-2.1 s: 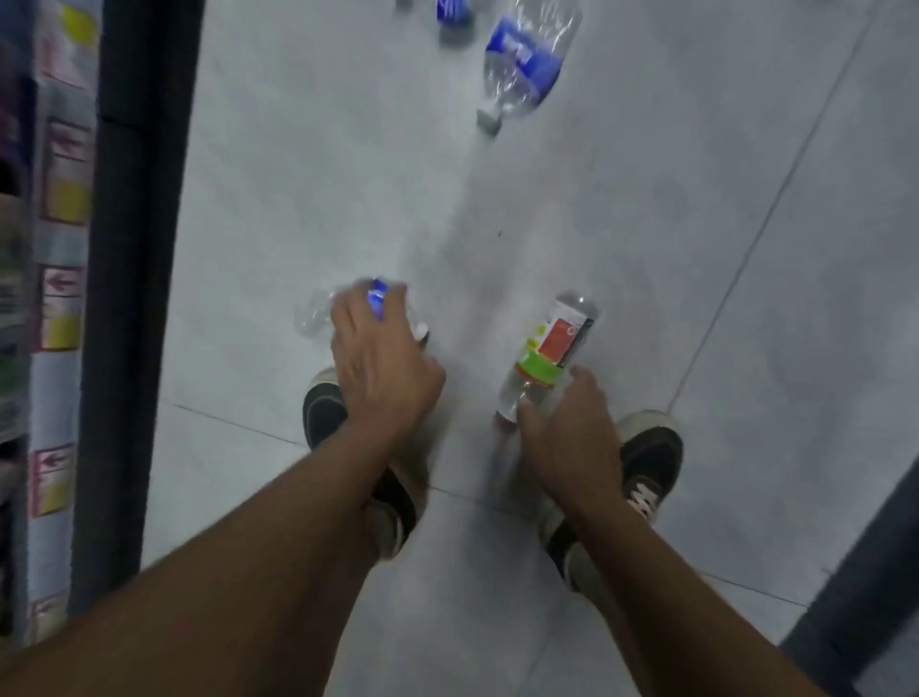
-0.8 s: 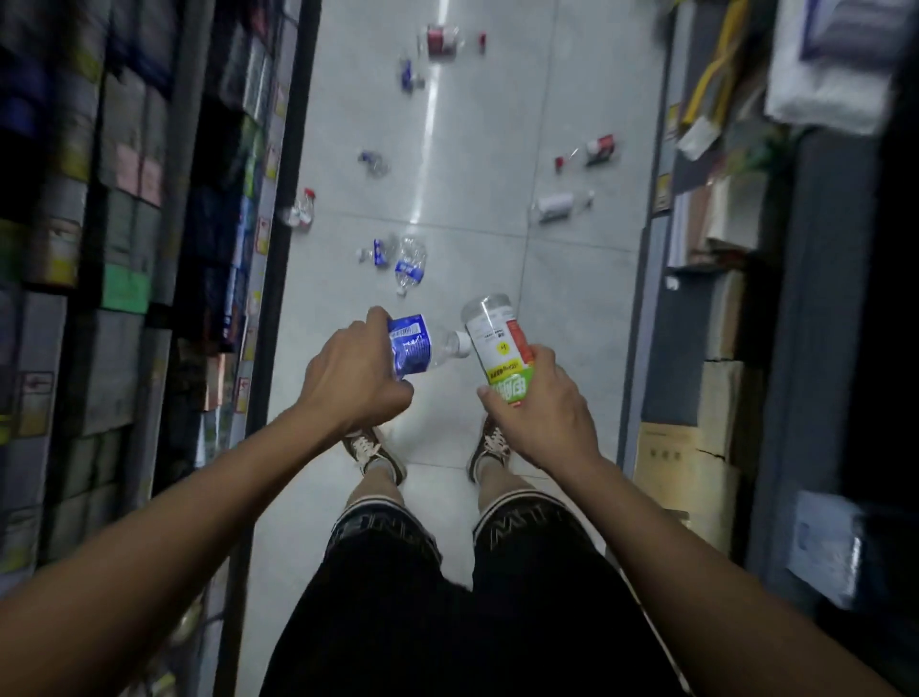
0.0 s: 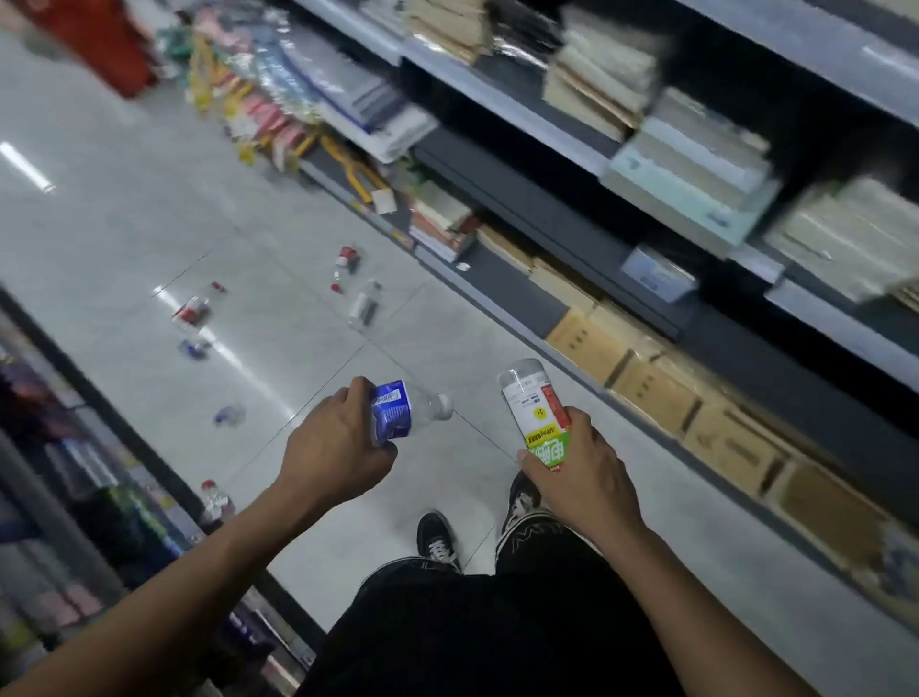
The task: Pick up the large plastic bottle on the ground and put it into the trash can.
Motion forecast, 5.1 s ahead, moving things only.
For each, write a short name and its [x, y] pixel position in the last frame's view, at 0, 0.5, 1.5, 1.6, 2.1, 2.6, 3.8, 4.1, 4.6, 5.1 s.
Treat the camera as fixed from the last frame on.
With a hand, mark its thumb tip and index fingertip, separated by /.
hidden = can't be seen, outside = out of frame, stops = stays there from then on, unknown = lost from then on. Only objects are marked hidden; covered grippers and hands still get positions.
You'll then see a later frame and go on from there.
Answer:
clear bottle with blue label and white cap: [388, 411] [651, 539] outside outside outside outside outside hidden hidden hidden
clear bottle with white, red and green label: [538, 420] [771, 669] outside outside outside outside outside hidden hidden hidden
left hand: [388, 441]/[377, 400] [610, 550]/[625, 504] outside outside outside outside outside outside outside unknown
right hand: [525, 453]/[569, 417] [727, 676]/[780, 676] outside outside outside outside outside unknown

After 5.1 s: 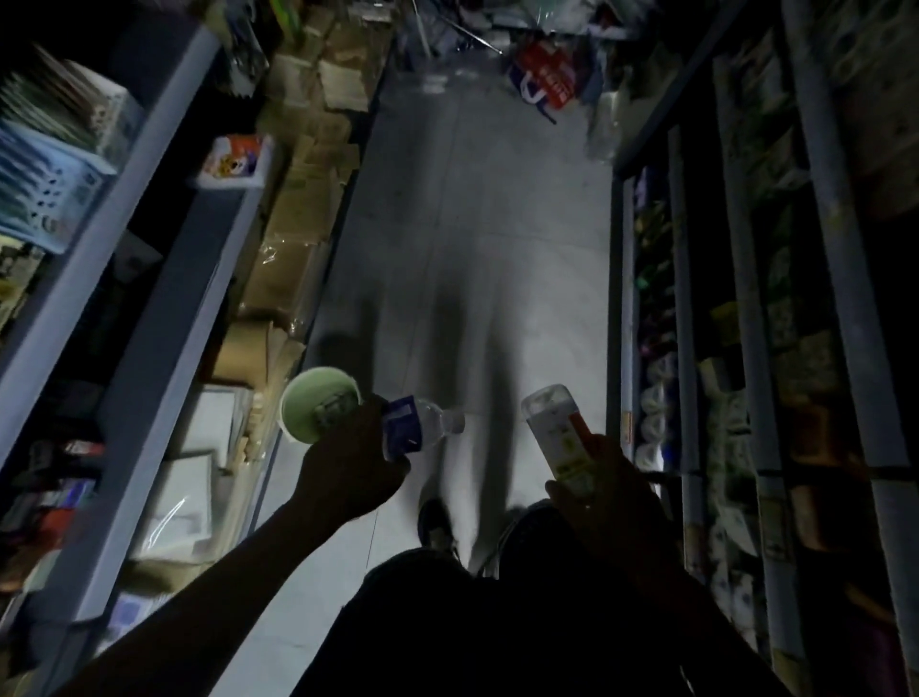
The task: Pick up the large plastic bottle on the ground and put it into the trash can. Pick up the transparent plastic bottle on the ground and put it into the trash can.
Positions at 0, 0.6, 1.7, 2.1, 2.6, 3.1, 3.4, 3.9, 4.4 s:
clear bottle with blue label and white cap: [401, 428] [376, 304] [302, 405] hidden hidden hidden hidden hidden hidden
clear bottle with white, red and green label: [563, 444] [505, 226] [307, 368] [292, 384] [292, 384] hidden hidden hidden hidden
left hand: [406, 460]/[395, 420] [387, 313]/[356, 301] [311, 388]/[307, 414] [316, 391]/[325, 402] [288, 379]/[289, 394] [386, 379]/[386, 405] [470, 382]/[470, 406] [451, 505]/[456, 527] [499, 680]/[509, 682]
right hand: [547, 483]/[579, 437] [507, 264]/[518, 232] [308, 376]/[322, 367] [325, 375]/[330, 365] [294, 337]/[287, 344] [325, 337]/[304, 358] [371, 350]/[349, 373] [328, 474]/[311, 500] outside

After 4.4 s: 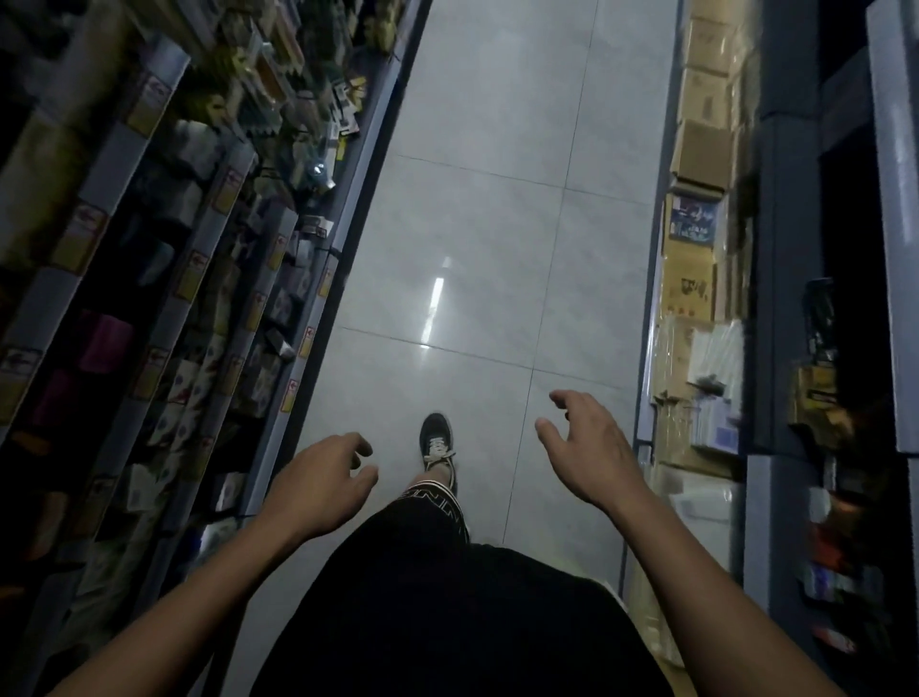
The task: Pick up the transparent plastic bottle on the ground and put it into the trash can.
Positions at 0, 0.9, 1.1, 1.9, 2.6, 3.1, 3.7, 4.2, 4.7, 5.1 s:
left hand: [376, 462]/[371, 447] [553, 103]/[543, 109] [565, 63]/[554, 73] outside outside outside outside outside outside outside
right hand: [542, 417]/[554, 392] [664, 142]/[668, 142] [675, 57]/[677, 60] outside outside outside outside outside outside outside

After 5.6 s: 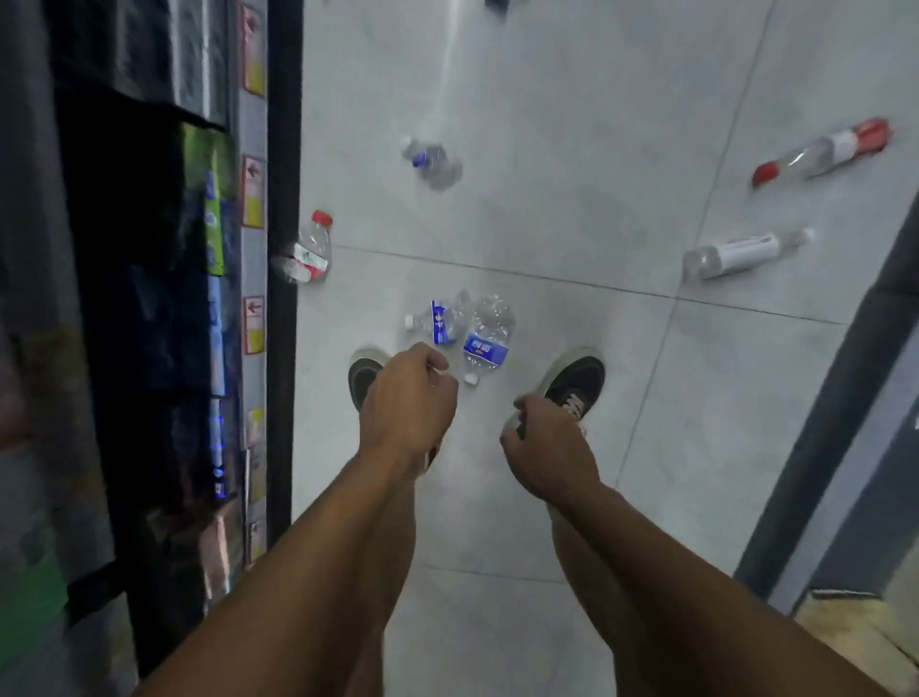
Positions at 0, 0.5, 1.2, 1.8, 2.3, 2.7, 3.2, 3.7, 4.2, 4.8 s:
small crushed clear bottle with blue label: [439, 320] [434, 316] [461, 365] hidden hidden hidden hidden outside outside outside
large crumpled clear bottle with blue label: [487, 339] [482, 331] [551, 385] hidden hidden hidden outside outside outside outside
left hand: [438, 372]/[441, 360] [462, 332]/[450, 298] [482, 390]/[464, 362] unknown
right hand: [500, 426]/[511, 404] [461, 343]/[512, 314] [551, 416]/[561, 403] unknown

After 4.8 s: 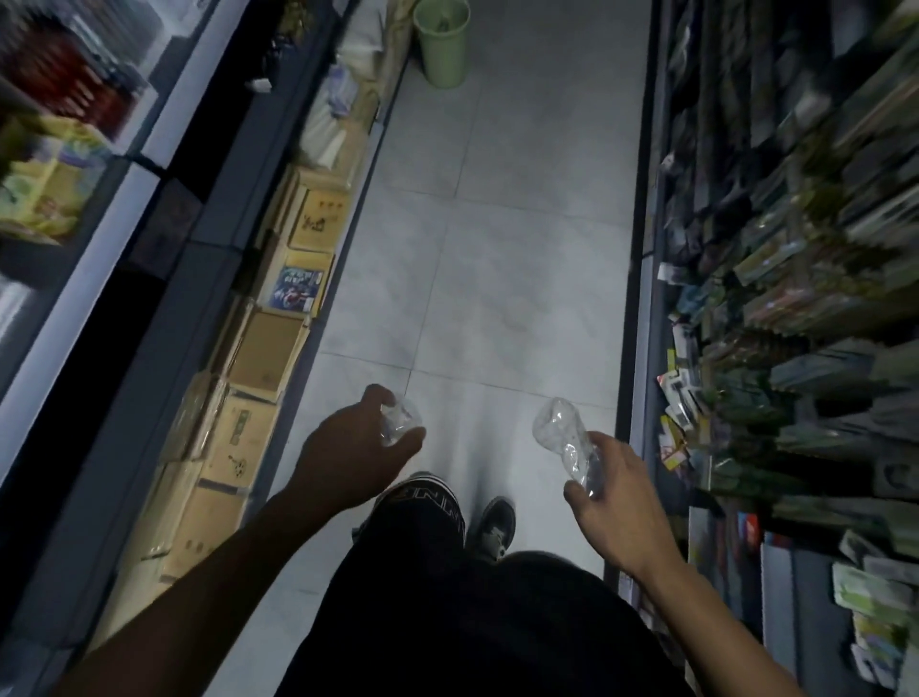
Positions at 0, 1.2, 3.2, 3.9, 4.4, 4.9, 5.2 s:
small crushed clear bottle with blue label: [398, 423] [494, 18] outside outside outside outside hidden
large crumpled clear bottle with blue label: [572, 448] [607, 96] outside outside outside [445, 26] [438, 36]
left hand: [421, 432]/[394, 405] [512, 17]/[490, 11] outside outside outside outside/[440, 4] outside
right hand: [572, 483]/[583, 436] [610, 45]/[625, 24] outside outside outside outside outside

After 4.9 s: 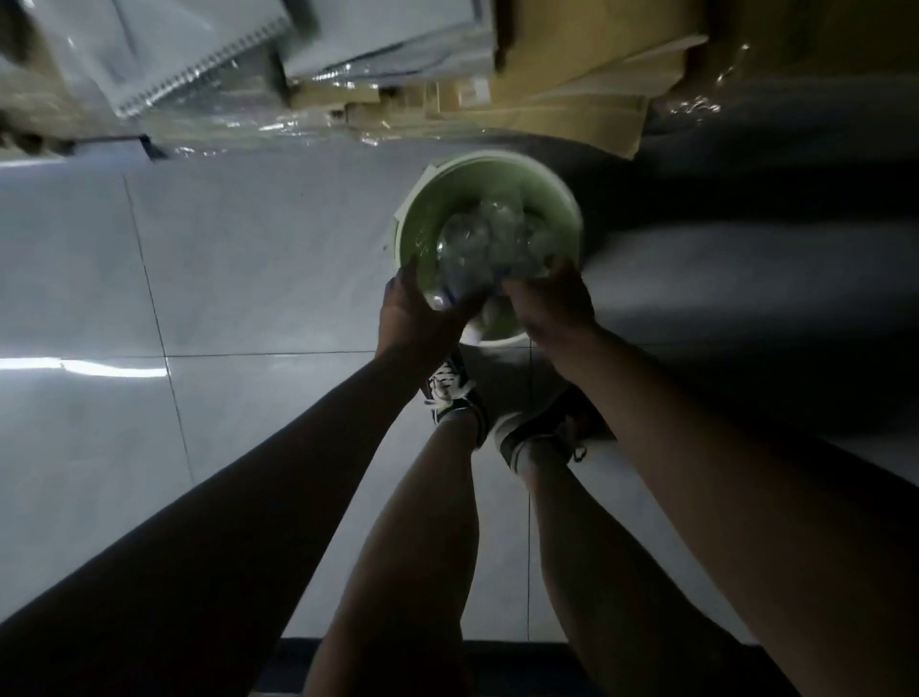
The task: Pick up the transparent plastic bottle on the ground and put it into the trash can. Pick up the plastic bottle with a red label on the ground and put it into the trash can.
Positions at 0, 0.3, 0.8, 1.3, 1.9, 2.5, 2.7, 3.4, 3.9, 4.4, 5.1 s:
large crumpled clear bottle with blue label: [514, 256] [473, 244] [473, 244] [473, 244] [473, 244] hidden hidden hidden hidden hidden hidden
left hand: [475, 288]/[433, 269] [421, 372]/[428, 361] unknown
right hand: [501, 278]/[526, 268] [526, 350]/[542, 332] unknown

